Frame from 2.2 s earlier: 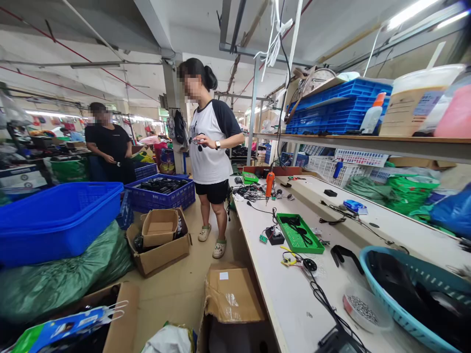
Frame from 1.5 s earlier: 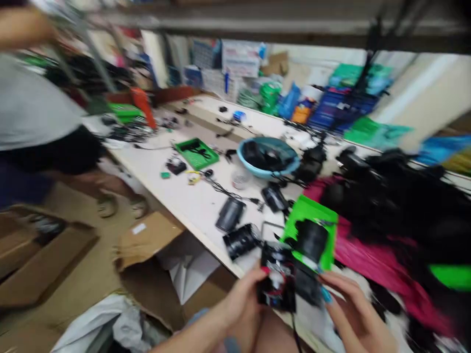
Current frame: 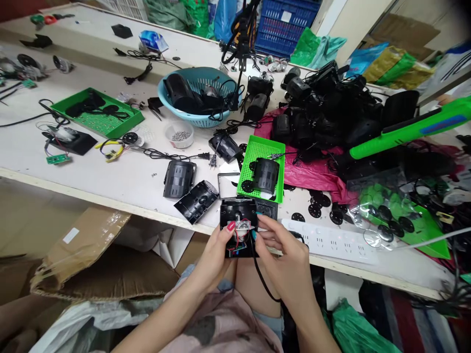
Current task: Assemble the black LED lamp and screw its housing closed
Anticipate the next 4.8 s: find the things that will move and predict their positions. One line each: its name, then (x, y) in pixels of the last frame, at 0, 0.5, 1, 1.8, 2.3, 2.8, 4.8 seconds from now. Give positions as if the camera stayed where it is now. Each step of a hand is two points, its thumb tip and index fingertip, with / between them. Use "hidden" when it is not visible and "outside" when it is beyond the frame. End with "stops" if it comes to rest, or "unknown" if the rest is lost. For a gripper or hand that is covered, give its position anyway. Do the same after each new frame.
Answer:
black LED lamp with power cord: (238, 227) (240, 222) (247, 226) (248, 229) (248, 230) (252, 236) (223, 276)
left hand: (237, 221)/(243, 222) (250, 249)/(243, 223) (253, 247)/(247, 216) (255, 250)/(247, 230) (262, 247)/(249, 229) (269, 254)/(267, 252) (215, 285)/(228, 277)
right hand: (261, 236)/(257, 218) (261, 270)/(259, 273) (272, 267)/(265, 269) (265, 255)/(267, 235) (265, 259)/(268, 234) (264, 265)/(276, 238) unknown

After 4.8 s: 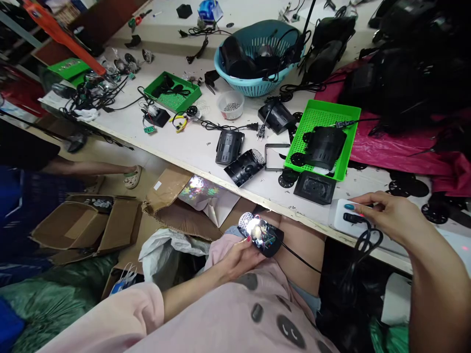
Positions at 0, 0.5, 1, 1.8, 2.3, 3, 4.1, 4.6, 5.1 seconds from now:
black LED lamp with power cord: (262, 234) (263, 235) (263, 236) (263, 235) (263, 238) (266, 247) hidden hidden (351, 191)
left hand: (255, 239)/(266, 238) (255, 241)/(266, 238) (255, 243)/(265, 240) (255, 243)/(266, 240) (252, 239)/(266, 244) (255, 252)/(268, 245) unknown

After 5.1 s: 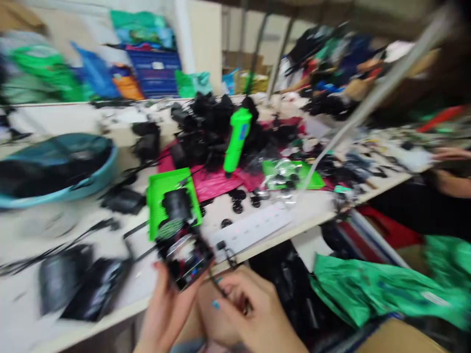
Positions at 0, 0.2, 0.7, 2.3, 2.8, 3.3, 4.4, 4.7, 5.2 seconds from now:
black LED lamp with power cord: (185, 255) (184, 260) (182, 264) hidden hidden (177, 281) (140, 287) (156, 279) (155, 281)
right hand: (217, 305)/(213, 294) (229, 287)/(219, 280) (231, 290)/(205, 273) unknown

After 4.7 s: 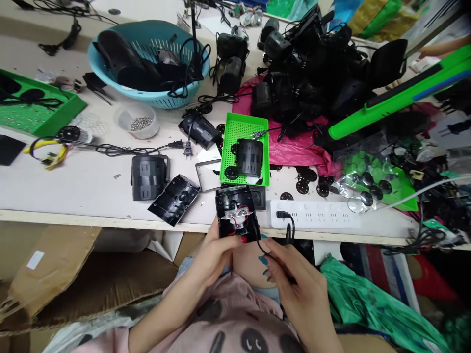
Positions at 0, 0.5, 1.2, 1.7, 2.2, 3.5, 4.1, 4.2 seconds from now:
black LED lamp with power cord: (237, 215) (239, 216) (241, 219) (249, 227) (242, 226) (247, 233) (251, 238) (252, 239)
left hand: (248, 240)/(241, 216) (250, 244)/(243, 226) (260, 237)/(246, 222) (270, 252)/(262, 238) (259, 249)/(247, 230) (263, 253)/(247, 219) (260, 257)/(254, 218) (255, 260)/(255, 220)
right hand: (271, 260)/(261, 244) (277, 266)/(252, 249) (277, 265)/(261, 255) (263, 263)/(268, 269) (261, 273)/(260, 269) (278, 253)/(266, 237) (264, 220)/(252, 207) (267, 223)/(251, 216)

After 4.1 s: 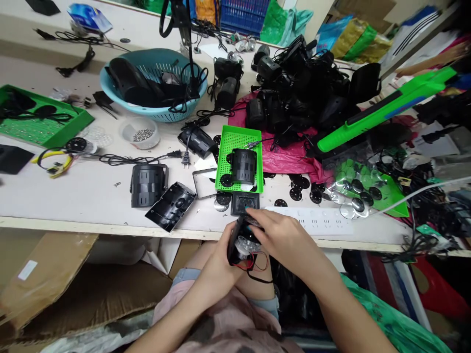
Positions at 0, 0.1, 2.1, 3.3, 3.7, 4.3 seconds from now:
black LED lamp with power cord: (244, 242) (246, 244) (239, 254) (238, 246) (231, 238) (230, 241)
green electric screwdriver: (385, 111) (385, 111) (336, 208) hidden hidden (377, 82)
left hand: (252, 262)/(248, 223) (248, 265)/(248, 225) (237, 265)/(239, 232) (238, 270)/(238, 236) (239, 257)/(233, 239) (237, 257)/(233, 231)
right hand: (256, 225)/(245, 212) (260, 228)/(244, 222) unknown

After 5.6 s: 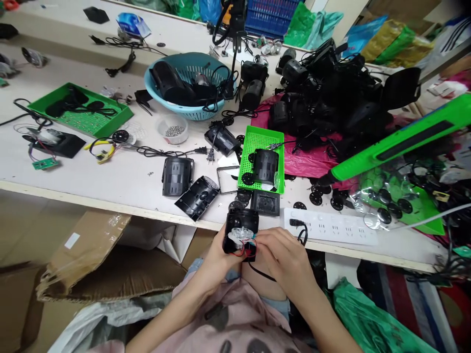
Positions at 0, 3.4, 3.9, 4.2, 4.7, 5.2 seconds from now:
black LED lamp with power cord: (241, 232) (242, 235) (247, 234) (253, 232) (277, 217) (281, 215)
left hand: (251, 253)/(243, 238) (253, 246)/(244, 213) (256, 244)/(247, 220) (261, 238)/(252, 219) (281, 215)/(272, 214) (284, 211)/(275, 211)
right hand: (261, 243)/(253, 247) (266, 250)/(257, 244) (267, 242)/(260, 243) (275, 240)/(266, 238) (305, 225)/(297, 217) (313, 223)/(301, 217)

